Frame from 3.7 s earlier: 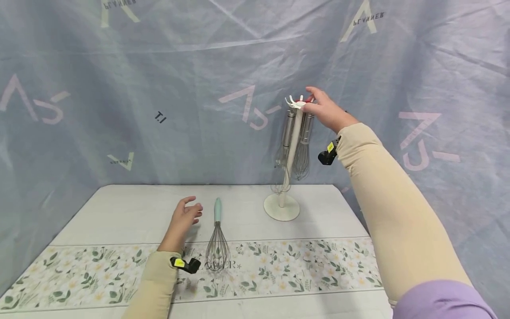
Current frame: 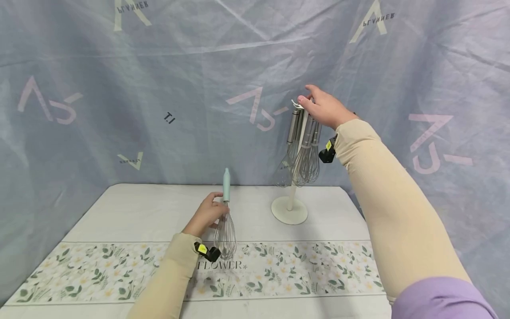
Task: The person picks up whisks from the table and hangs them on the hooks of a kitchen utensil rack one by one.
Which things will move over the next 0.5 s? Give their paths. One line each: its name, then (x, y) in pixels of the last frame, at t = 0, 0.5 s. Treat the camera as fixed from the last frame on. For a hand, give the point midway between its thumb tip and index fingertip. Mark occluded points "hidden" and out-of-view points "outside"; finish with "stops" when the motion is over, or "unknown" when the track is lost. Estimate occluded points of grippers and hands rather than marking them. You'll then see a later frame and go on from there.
whisk with mint green handle: (226, 214) (232, 192)
left hand: (227, 201) (233, 180)

